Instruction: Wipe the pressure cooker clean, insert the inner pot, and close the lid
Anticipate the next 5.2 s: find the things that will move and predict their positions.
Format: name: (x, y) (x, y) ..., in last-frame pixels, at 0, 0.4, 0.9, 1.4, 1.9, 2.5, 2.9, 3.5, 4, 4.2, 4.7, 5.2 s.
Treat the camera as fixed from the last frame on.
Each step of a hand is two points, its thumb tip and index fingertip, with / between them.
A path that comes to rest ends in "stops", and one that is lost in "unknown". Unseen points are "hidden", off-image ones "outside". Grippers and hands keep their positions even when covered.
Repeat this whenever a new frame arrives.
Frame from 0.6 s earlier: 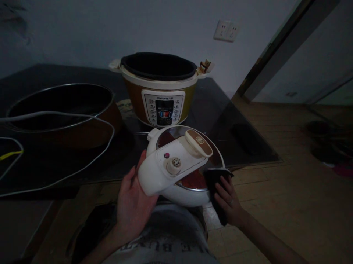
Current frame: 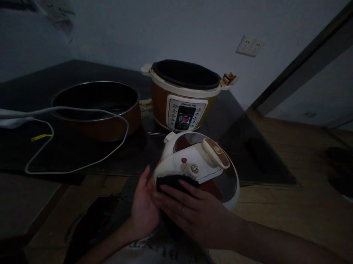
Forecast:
white and steel pressure cooker lid: (200, 169) (201, 167) (199, 175) (197, 184) (197, 178) (197, 173) (199, 173) (198, 174) (198, 173) (197, 174) (198, 175) (197, 186)
black cleaning cloth: (174, 186) (156, 172) (163, 179) (156, 165) (159, 158) (161, 150) (163, 135) (176, 126) (178, 133) (173, 140) (204, 127) (169, 152)
left hand: (153, 170)/(165, 160) (151, 173)/(159, 164) unknown
right hand: (175, 220)/(157, 204) (151, 181)/(148, 166) (156, 215)/(148, 194) (157, 173)/(159, 166) (160, 165)/(156, 161) (162, 155)/(162, 151) (161, 138)/(166, 139) (176, 127)/(175, 132) (176, 137)/(163, 131) (185, 156)/(166, 151) (204, 129)/(193, 124) (171, 171)/(158, 159)

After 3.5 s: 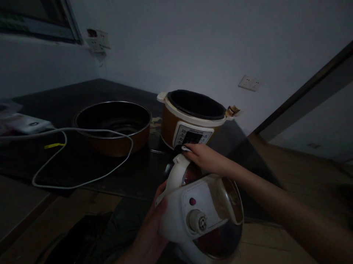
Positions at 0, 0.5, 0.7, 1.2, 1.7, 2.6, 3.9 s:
white and steel pressure cooker lid: (202, 205) (202, 204) (201, 205) (201, 206) (199, 218) (200, 205) (196, 202)
black cleaning cloth: (183, 150) (184, 158) (179, 165) (210, 154) (174, 178) (202, 161) (214, 160)
left hand: (166, 194)/(170, 182) (164, 192)/(169, 181) (163, 191)/(167, 181) (163, 192)/(169, 181) (162, 188)/(166, 180) (162, 186)/(168, 178) (156, 181)/(168, 176)
right hand: (183, 151)/(181, 155) (182, 162)/(170, 154) (190, 184)/(171, 176) (210, 157)/(199, 150) (175, 200)/(163, 184) (202, 164)/(193, 157) (210, 162)/(201, 155)

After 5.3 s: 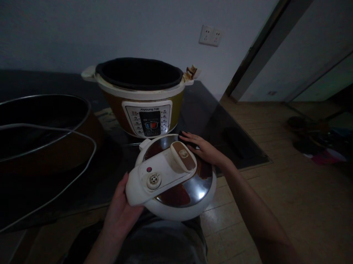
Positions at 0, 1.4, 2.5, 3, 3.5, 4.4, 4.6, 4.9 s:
black cleaning cloth: (187, 141) (140, 195) (206, 169) (187, 140) (168, 137) (145, 147) (166, 140) (181, 141)
left hand: (132, 175)/(142, 164) (127, 178)/(141, 170) (131, 176)/(140, 166) (133, 180)/(136, 171) (135, 180)/(137, 166) stops
right hand: (187, 147)/(179, 137) (140, 229)/(122, 210) (211, 176)/(200, 161) (193, 142)/(185, 131) (169, 139)/(159, 137) (150, 150)/(140, 157) (168, 138)/(164, 146) (186, 143)/(179, 141)

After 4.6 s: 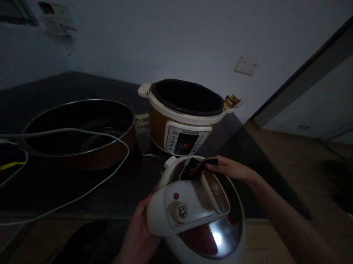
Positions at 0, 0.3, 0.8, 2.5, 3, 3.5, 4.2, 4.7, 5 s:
black cleaning cloth: (199, 166) (212, 169) (238, 211) (176, 236) (164, 200) (183, 210) (187, 208) (169, 216) (186, 236)
left hand: (156, 195)/(161, 183) (156, 196)/(161, 184) (155, 198)/(160, 186) (151, 197)/(160, 186) (149, 202)/(154, 189) (154, 195)/(161, 185) (155, 193)/(161, 185) (156, 197)/(161, 188) (155, 195)/(163, 184)
right hand: (203, 166)/(193, 170) (219, 175)/(207, 168) (235, 219)/(229, 195) outside/(161, 259) (159, 222)/(156, 195) (193, 223)/(177, 195) (193, 230)/(179, 195) (174, 251)/(159, 233) outside/(181, 242)

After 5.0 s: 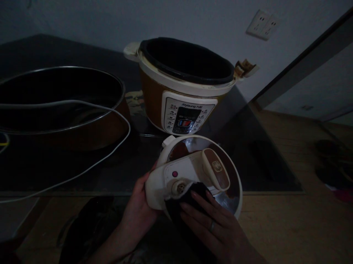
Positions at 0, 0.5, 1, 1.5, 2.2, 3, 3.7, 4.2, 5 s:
black cleaning cloth: (186, 209) (189, 188) (179, 166) (179, 172) (203, 203) (258, 173) (213, 153) (202, 157) (238, 157)
right hand: (198, 235)/(181, 215) (189, 204)/(187, 172) (175, 183)/(172, 160) (174, 191)/(175, 162) (218, 214)/(200, 193) (257, 180)/(250, 165) (212, 157)/(199, 150) (196, 152)/(192, 161) (246, 148)/(237, 150)

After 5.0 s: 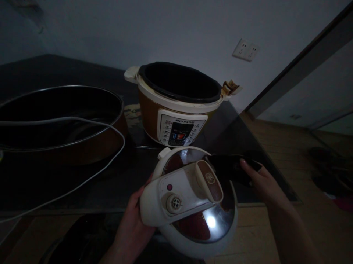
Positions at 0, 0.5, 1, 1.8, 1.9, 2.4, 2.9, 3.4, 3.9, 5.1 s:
black cleaning cloth: (231, 168) (201, 158) (186, 153) (226, 177) (235, 190) (220, 184) (198, 166) (209, 188) (235, 210) (221, 204)
right hand: (237, 160)/(230, 161) (203, 151)/(193, 156) (186, 148)/(178, 153) (227, 166)/(222, 168) (234, 176)/(229, 176) (226, 187)/(219, 171) (194, 173)/(183, 160) (204, 216)/(194, 194) (240, 224)/(233, 205) (214, 221)/(213, 199)

